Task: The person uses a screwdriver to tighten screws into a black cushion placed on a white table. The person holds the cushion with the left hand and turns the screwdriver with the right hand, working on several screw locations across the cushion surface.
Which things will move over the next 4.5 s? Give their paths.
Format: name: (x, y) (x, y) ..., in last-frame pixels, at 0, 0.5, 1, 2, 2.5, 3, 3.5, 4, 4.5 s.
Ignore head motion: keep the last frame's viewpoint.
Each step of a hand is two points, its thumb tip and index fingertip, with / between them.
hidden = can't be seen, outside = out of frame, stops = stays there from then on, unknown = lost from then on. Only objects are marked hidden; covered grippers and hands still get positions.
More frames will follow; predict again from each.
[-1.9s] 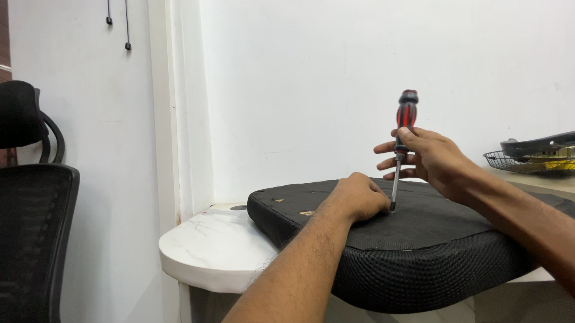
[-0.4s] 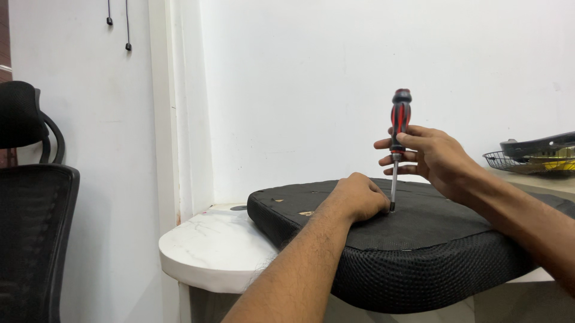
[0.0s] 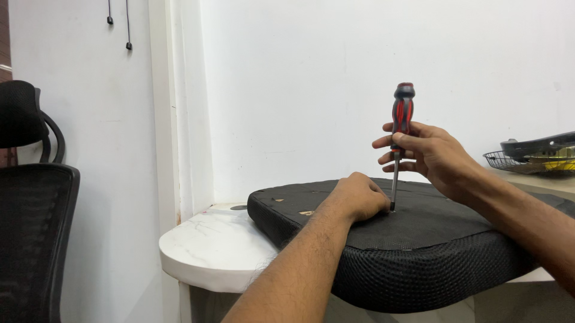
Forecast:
red and black screwdriver: (400, 137) (408, 137) (407, 140) (410, 137) (412, 140) (411, 140) (422, 140) (421, 142) (416, 137)
right hand: (394, 137)/(388, 134) (395, 137)/(396, 141) (398, 134)/(393, 140) (398, 143)/(403, 145) (401, 140)/(399, 144) (409, 139)/(401, 144) (412, 142)/(422, 143) (416, 136)/(410, 140) (407, 143)/(414, 140)

